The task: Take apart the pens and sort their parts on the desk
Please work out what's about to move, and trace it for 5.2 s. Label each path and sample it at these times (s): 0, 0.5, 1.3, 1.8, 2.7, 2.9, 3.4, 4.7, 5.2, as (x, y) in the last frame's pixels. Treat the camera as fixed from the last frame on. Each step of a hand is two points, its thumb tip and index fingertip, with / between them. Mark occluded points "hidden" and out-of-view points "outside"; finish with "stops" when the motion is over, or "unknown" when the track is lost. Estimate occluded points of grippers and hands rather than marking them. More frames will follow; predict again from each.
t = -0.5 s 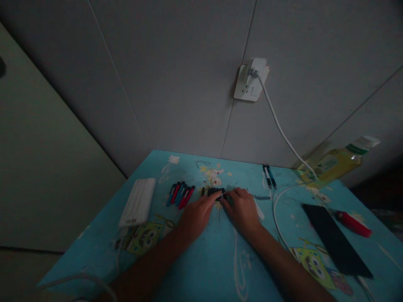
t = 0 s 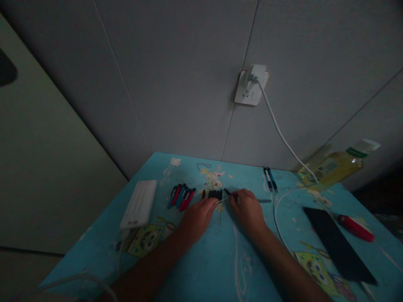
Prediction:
red pen: (219, 201) (220, 207) (221, 218) (223, 218) (225, 223) (222, 219) (220, 219) (220, 219) (222, 212)
black pen grip: (228, 193) (235, 203) (227, 217) (229, 217) (229, 223) (228, 219) (227, 219) (227, 218) (227, 211)
right hand: (233, 197)/(232, 198) (246, 207)/(240, 204) (236, 219)/(230, 214) (234, 223)/(231, 215) (235, 218)/(239, 229) (258, 201)/(255, 206) (274, 203)/(271, 198) (239, 218)/(235, 217) (237, 219)/(235, 212)

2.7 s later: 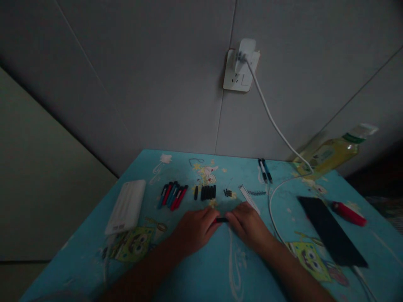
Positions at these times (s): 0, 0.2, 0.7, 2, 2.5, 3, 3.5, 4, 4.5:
red pen: (218, 220) (215, 216) (213, 216) (213, 215) (215, 208) (216, 211) (218, 212) (211, 198) (212, 214)
black pen grip: (222, 220) (221, 216) (220, 215) (219, 214) (219, 208) (221, 211) (225, 214) (222, 207) (214, 232)
left hand: (219, 224)/(217, 221) (216, 220)/(214, 220) (216, 220)/(217, 214) (217, 219)/(218, 215) (213, 213)/(219, 206) (214, 214)/(220, 207) (215, 215)/(223, 208) (207, 204)/(194, 180) (212, 208)/(208, 188)
right hand: (228, 214)/(233, 224) (252, 195)/(249, 199) (268, 195)/(266, 190) (231, 214)/(228, 213) (230, 216)/(228, 208) (230, 216)/(228, 213) (233, 210)/(232, 229) (229, 212)/(227, 225) (224, 220)/(222, 230)

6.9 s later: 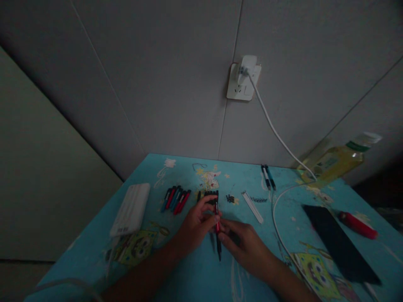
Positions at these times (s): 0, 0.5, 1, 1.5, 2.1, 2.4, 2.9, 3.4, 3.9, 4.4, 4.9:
red pen: (218, 228) (218, 226) (216, 212) (263, 170) (264, 174) stops
black pen grip: (219, 246) (220, 244) (220, 228) hidden hidden hidden (266, 184) stops
black pen grip: (199, 196) (199, 196) (199, 196) (199, 196) (199, 196) (199, 196) (198, 194) (196, 196) (218, 210) (221, 215) (214, 211)
left hand: (219, 215)/(216, 196) (217, 213)/(214, 195) (216, 214)/(209, 189) (215, 214)/(221, 211) (216, 216)/(223, 217) (210, 211)/(217, 209) (199, 205)/(205, 197) (197, 199)/(200, 193) (215, 212)/(223, 207) (220, 219)/(227, 216) (217, 214)/(219, 211)
right hand: (221, 235)/(214, 231) (222, 231)/(218, 235) (222, 230)/(219, 234) (266, 178)/(268, 181) (265, 179)/(266, 180) (260, 188)/(258, 186) (238, 204)/(234, 198) (235, 205)/(234, 202) (237, 210)/(230, 206) (233, 219)/(222, 209) (255, 207)/(251, 209)

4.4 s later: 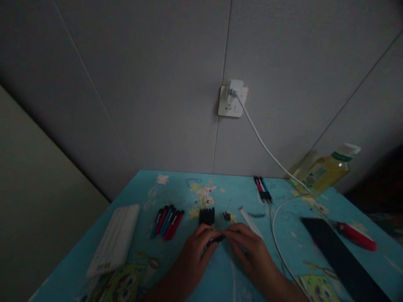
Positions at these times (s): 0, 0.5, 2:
black pen grip: (218, 239) (211, 234) (208, 234)
white pen refill: hidden (245, 216) (225, 232)
left hand: (217, 243)/(225, 238) (214, 237)/(216, 233) (214, 234)/(218, 236)
right hand: (231, 242)/(219, 231) (253, 225)/(250, 227) (240, 237)/(231, 234)

